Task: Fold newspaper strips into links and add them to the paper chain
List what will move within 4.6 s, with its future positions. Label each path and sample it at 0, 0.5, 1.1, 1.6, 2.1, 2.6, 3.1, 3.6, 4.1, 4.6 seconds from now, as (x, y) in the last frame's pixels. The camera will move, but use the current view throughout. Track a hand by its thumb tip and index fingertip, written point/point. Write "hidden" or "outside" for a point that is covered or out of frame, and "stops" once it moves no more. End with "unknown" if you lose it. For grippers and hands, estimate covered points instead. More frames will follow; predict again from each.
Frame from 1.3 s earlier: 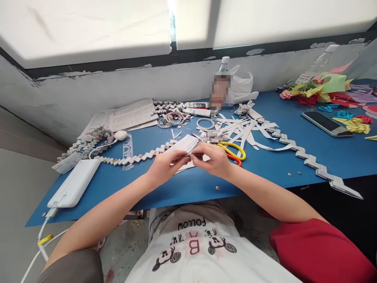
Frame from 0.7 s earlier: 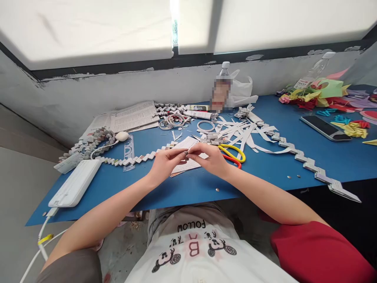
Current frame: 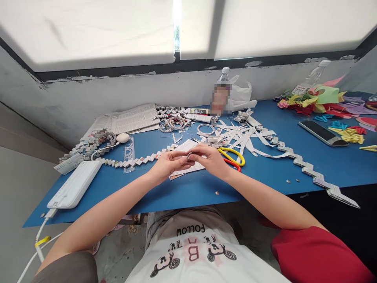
zigzag newspaper chain: (138, 161) (138, 161) (138, 161) (138, 161) (138, 161) (138, 161) (134, 163) (134, 159) (156, 176) (159, 177)
small folded newspaper link: (189, 156) (189, 157) (184, 156) (187, 155) (187, 157) (187, 159) (188, 156) (191, 157) (192, 146) (193, 145)
left hand: (190, 159)/(191, 155) (189, 158)/(192, 163) (192, 161)/(190, 166) (190, 158)/(187, 167) (191, 158)/(188, 168) (189, 159)/(183, 170) (172, 146)/(173, 142) (170, 135)/(173, 131) (188, 144)/(189, 141) (191, 148)/(191, 146)
right hand: (189, 156)/(187, 157) (187, 158)/(188, 160) (186, 156)/(187, 159) (188, 159)/(183, 152) (190, 162)/(187, 158) (189, 165)/(188, 160) (189, 158)/(185, 155) (188, 155)/(192, 155) (191, 151)/(190, 148) (192, 150)/(191, 149)

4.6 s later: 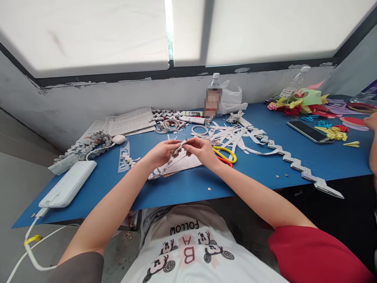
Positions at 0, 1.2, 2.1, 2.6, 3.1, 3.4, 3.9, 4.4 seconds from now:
zigzag newspaper chain: (153, 175) (137, 177) (150, 181) (154, 181) (150, 182) stops

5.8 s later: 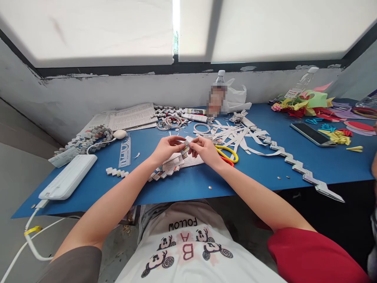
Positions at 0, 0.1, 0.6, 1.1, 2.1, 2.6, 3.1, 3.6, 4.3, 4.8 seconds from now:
zigzag newspaper chain: (154, 177) (154, 177) (155, 178) (122, 182) (156, 175) (153, 177) stops
left hand: (190, 146)/(186, 142) (190, 145)/(186, 141) (191, 144)/(187, 139) (188, 145)/(189, 143) (191, 142)/(186, 144) (184, 139)/(182, 141) (188, 142)/(185, 142) stops
right hand: (187, 144)/(191, 146) (188, 142)/(192, 145) (191, 142)/(192, 142) (195, 142)/(193, 141) (189, 145)/(188, 147) (186, 144)/(188, 147) stops

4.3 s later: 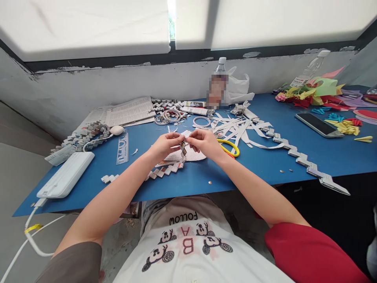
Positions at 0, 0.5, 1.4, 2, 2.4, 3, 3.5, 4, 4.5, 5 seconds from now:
left hand: (187, 137)/(183, 140) (187, 136)/(182, 139) (190, 138)/(186, 136) (189, 138)/(185, 132) (190, 141)/(187, 136) (187, 141)/(188, 139) (185, 143)/(186, 141) (187, 146)/(183, 143) (189, 140)/(186, 139) (189, 139)/(187, 142)
right hand: (185, 140)/(189, 142) (182, 141)/(188, 141) (184, 138)/(190, 135) (183, 138)/(190, 140) (188, 134)/(192, 136) (192, 137)/(185, 134) (192, 142)/(188, 143) (191, 143)/(190, 145) (191, 141)/(188, 136) (190, 141)/(187, 132)

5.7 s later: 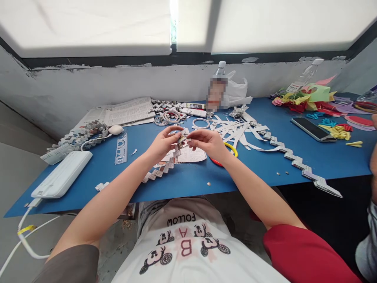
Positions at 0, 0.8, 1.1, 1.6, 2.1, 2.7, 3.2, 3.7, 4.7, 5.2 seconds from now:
zigzag newspaper chain: (147, 176) (148, 177) (148, 177) (157, 171) (107, 185) (107, 185) (151, 174) (145, 177) stops
left hand: (184, 134)/(183, 131) (187, 135)/(183, 137) (186, 135)/(183, 136) (188, 139)/(186, 137) (185, 140)/(189, 137) (187, 141)/(187, 138) (188, 136)/(183, 139) (184, 135)/(180, 138) stops
right hand: (189, 143)/(188, 139) (184, 139)/(187, 139) (186, 139)/(188, 138) (190, 141)/(190, 139) (191, 141)/(191, 139) (191, 141)/(191, 140) (188, 142)/(187, 142) (184, 140)/(182, 140) (181, 143)/(183, 145) (181, 145)/(186, 148)

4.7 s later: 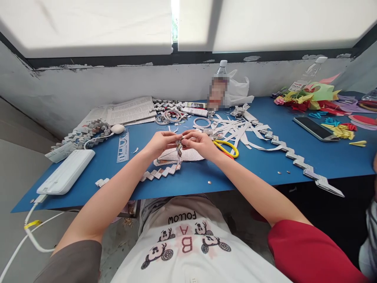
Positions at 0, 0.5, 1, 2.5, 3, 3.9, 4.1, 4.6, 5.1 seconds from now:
zigzag newspaper chain: (146, 175) (147, 175) (148, 176) (148, 176) (148, 175) (150, 174) (153, 173) stops
left hand: (184, 136)/(182, 139) (184, 137)/(181, 139) (186, 139)/(182, 141) (185, 135)/(181, 135) (186, 137)/(183, 130) (188, 139)/(184, 141) (185, 142)/(186, 145) (183, 145)/(186, 148) (185, 143)/(186, 141)
right hand: (182, 142)/(183, 144) (182, 143)/(187, 146) (182, 147)/(187, 149) (183, 140)/(186, 138) (184, 139)/(182, 135) (186, 136)/(186, 135) (187, 138)/(189, 139) (187, 139)/(191, 142) (187, 139)/(186, 138)

